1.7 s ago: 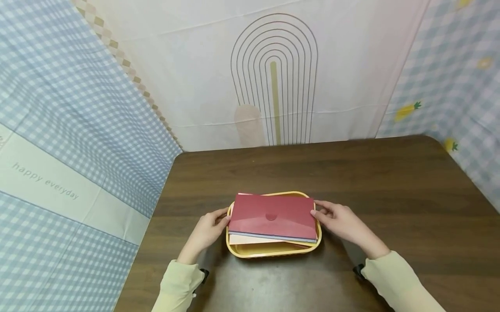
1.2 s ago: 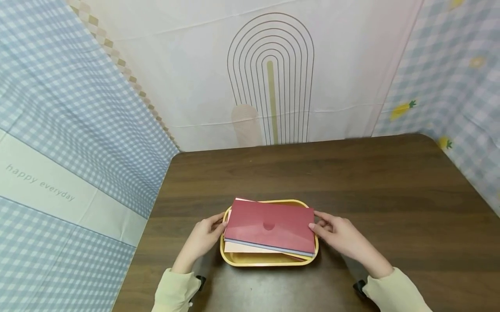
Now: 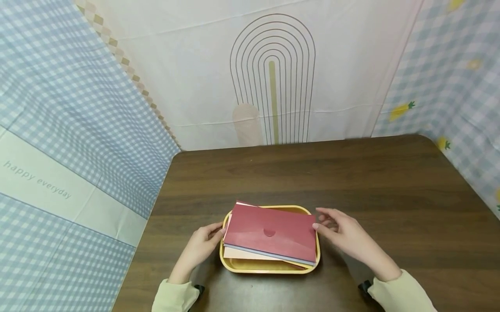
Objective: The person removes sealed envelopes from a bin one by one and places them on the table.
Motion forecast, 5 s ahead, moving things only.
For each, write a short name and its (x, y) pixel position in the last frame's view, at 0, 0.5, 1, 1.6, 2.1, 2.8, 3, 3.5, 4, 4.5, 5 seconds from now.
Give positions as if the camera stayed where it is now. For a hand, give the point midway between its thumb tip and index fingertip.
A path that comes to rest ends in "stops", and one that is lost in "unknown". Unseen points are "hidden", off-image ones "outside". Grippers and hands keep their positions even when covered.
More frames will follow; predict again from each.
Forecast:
dark red envelope: (270, 231) (270, 231) (270, 232) (270, 231) (271, 228) (276, 221) (280, 218) (288, 212) (303, 202) (337, 187) (375, 182)
right hand: (315, 218) (300, 220) (296, 225) (296, 224) (297, 222) (302, 214) (306, 212) (313, 204) (330, 196) (365, 187) (405, 190)

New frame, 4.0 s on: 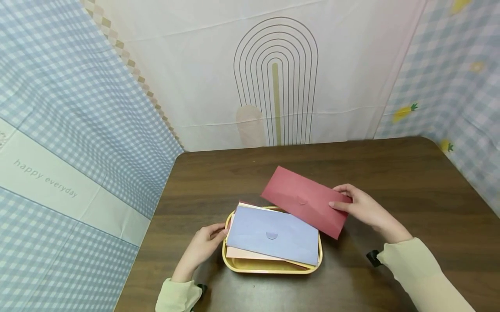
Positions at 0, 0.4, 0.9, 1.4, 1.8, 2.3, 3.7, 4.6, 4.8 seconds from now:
dark red envelope: (305, 202) (340, 187) (378, 183) (397, 188) (401, 191) (399, 192) (397, 193) (400, 196) (400, 196)
right hand: (332, 197) (367, 188) (408, 191) (427, 199) (429, 204) (427, 207) (411, 192) (309, 190) (293, 201)

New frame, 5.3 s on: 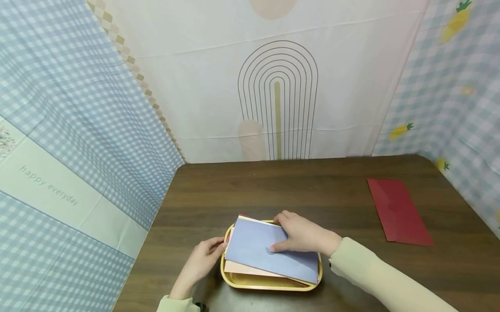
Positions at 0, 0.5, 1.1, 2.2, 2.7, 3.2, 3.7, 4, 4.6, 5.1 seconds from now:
lavender blue envelope: (273, 249) (273, 248) (273, 246) (273, 238) (275, 230) (276, 226) (286, 208) (305, 188) (323, 186) (339, 196)
right hand: (274, 235) (274, 237) (274, 235) (275, 226) (276, 219) (278, 214) (291, 194) (310, 179) (330, 179) (346, 190)

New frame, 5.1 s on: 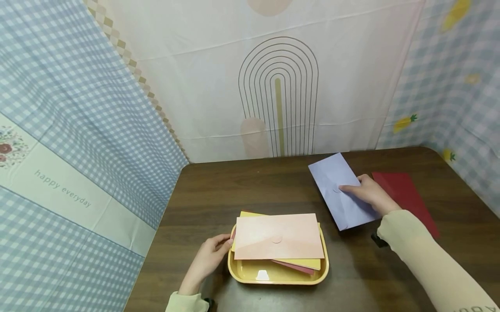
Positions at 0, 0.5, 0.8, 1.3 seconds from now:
lavender blue envelope: (343, 191) (349, 195) (353, 196) hidden
right hand: (350, 185) (356, 192) (361, 195) unknown

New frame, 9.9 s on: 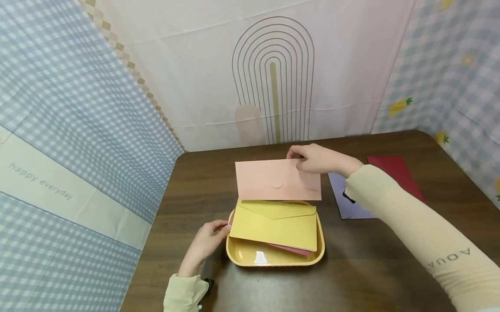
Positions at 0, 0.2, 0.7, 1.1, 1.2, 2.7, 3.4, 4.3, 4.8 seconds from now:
pale pink envelope: (278, 180) (280, 173) (282, 169) (285, 169) (285, 168) (284, 172) (285, 173) stops
right hand: (295, 162) (296, 156) (297, 151) (299, 152) (299, 153) (297, 157) (299, 161) (297, 156) unknown

